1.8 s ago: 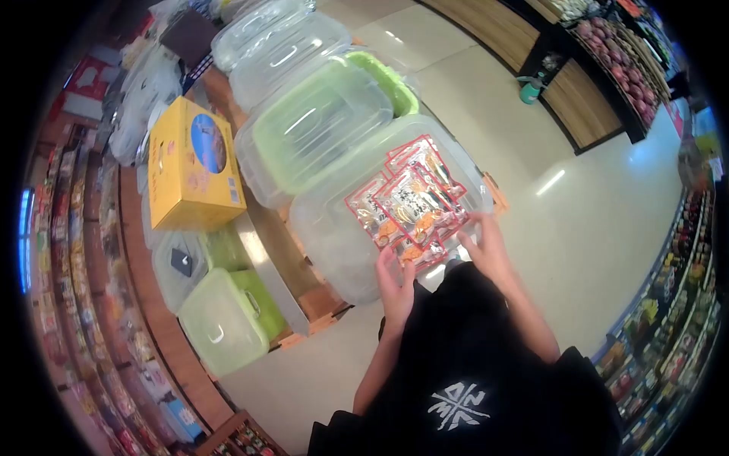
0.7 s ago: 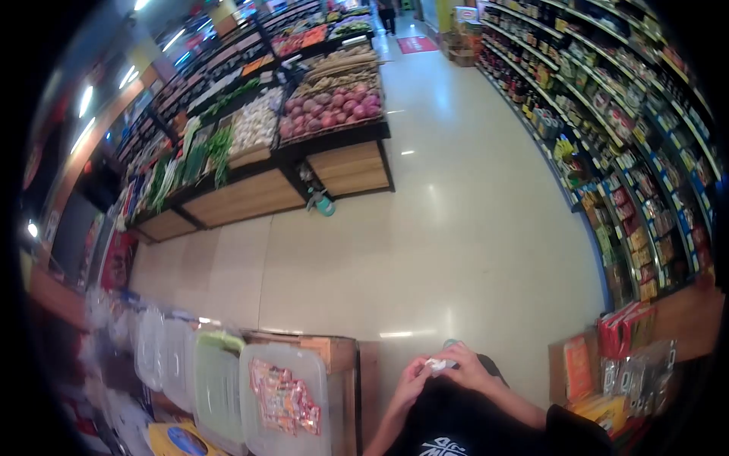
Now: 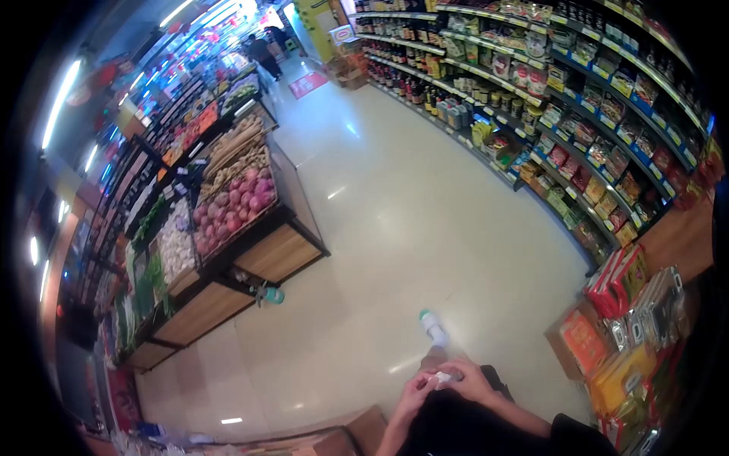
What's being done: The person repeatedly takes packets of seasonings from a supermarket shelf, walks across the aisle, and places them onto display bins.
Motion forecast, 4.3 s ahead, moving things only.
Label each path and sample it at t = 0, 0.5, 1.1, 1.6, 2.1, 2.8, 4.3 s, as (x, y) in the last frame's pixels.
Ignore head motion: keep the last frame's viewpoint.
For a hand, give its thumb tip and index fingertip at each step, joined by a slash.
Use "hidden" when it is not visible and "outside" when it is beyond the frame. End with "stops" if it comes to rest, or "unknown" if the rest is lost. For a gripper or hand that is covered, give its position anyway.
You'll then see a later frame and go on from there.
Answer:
crumpled white tissue: (443, 378) (460, 288) (454, 220) (451, 158) (475, 17) (439, 25) hidden
left hand: (434, 379)/(435, 383) (447, 293)/(452, 299) (422, 229)/(426, 234) (424, 170)/(425, 177) (436, 142)/(438, 146) (419, 100)/(421, 105) outside
right hand: (443, 380)/(444, 374) (458, 289)/(462, 284) (449, 224)/(451, 217) (447, 156)/(447, 156) (480, 12)/(479, 16) (440, 25)/(443, 24) outside

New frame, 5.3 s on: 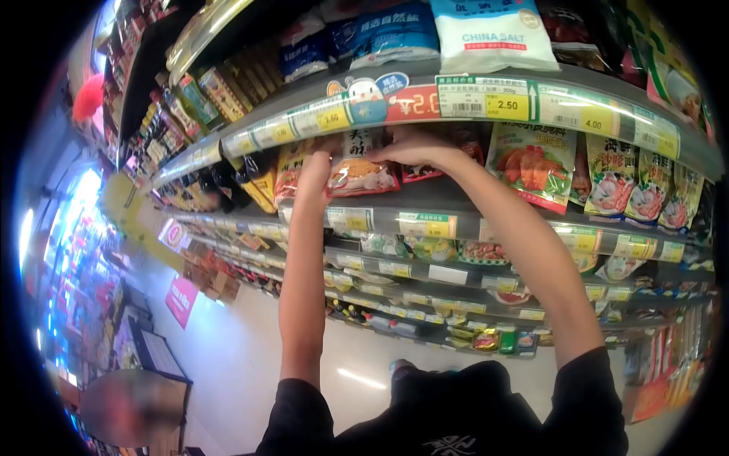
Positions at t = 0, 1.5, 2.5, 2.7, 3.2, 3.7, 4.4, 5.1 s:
red-edged seasoning packet: (362, 163) outside hidden hidden hidden hidden hidden hidden
left hand: (334, 135)/(337, 129) outside unknown
right hand: (366, 157)/(378, 138) outside unknown

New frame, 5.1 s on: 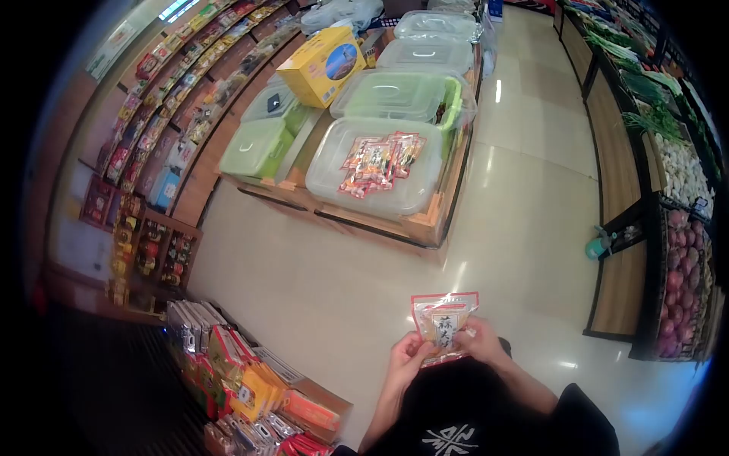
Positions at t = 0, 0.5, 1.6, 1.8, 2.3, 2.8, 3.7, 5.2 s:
crumpled white tissue: (469, 332) (457, 271) (356, 169) (355, 171) (377, 232) (384, 322) (404, 423) outside
red-edged seasoning packet: (444, 327) (424, 265) (339, 162) (341, 157) (350, 159) (350, 159) hidden hidden
left hand: (430, 344)/(427, 340) (413, 281)/(409, 281) (331, 168)/(338, 168) (338, 165)/(341, 167) (349, 180)/(347, 169) (379, 314)/(386, 312) (407, 415)/(410, 418) outside
right hand: (454, 336)/(451, 331) (440, 275)/(439, 273) (344, 166)/(353, 170) (346, 167)/(358, 159) (367, 232)/(379, 221) (381, 320)/(398, 327) (401, 428)/(408, 436) outside

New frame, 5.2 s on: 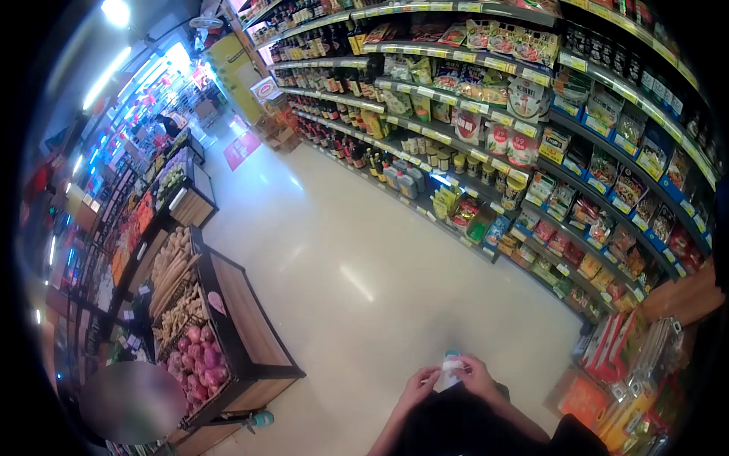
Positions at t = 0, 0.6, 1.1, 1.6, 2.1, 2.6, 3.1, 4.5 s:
crumpled white tissue: (452, 366) (447, 292) (407, 225) (396, 197) (403, 125) hidden hidden (389, 130)
small stack of red-edged seasoning packets: hidden hidden hidden hidden (411, 26) (411, 26) (415, 28) (377, 126)
left hand: (437, 374)/(439, 370) (417, 303)/(419, 302) (364, 240)/(367, 243) (357, 220)/(361, 223) (364, 141)/(369, 144) (395, 28)/(399, 27) (409, 18)/(411, 16) (365, 124)/(369, 126)
right hand: (453, 371)/(452, 359) (447, 294)/(450, 291) (407, 228)/(406, 221) (399, 192)/(397, 192) (402, 128)/(399, 123) (401, 35)/(401, 32) (419, 22)/(421, 13) (377, 130)/(385, 132)

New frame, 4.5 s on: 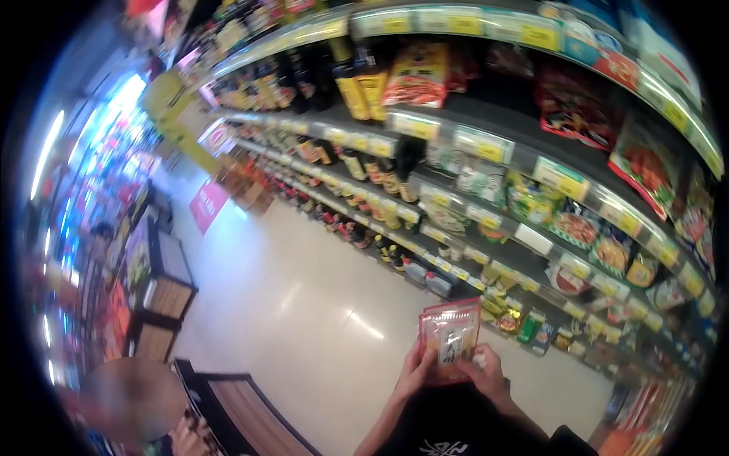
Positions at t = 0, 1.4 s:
small stack of red-edged seasoning packets: (450, 339) (392, 444)
left hand: (433, 350)/(432, 334) outside
right hand: (459, 363)/(471, 358) (411, 450)/(406, 441)

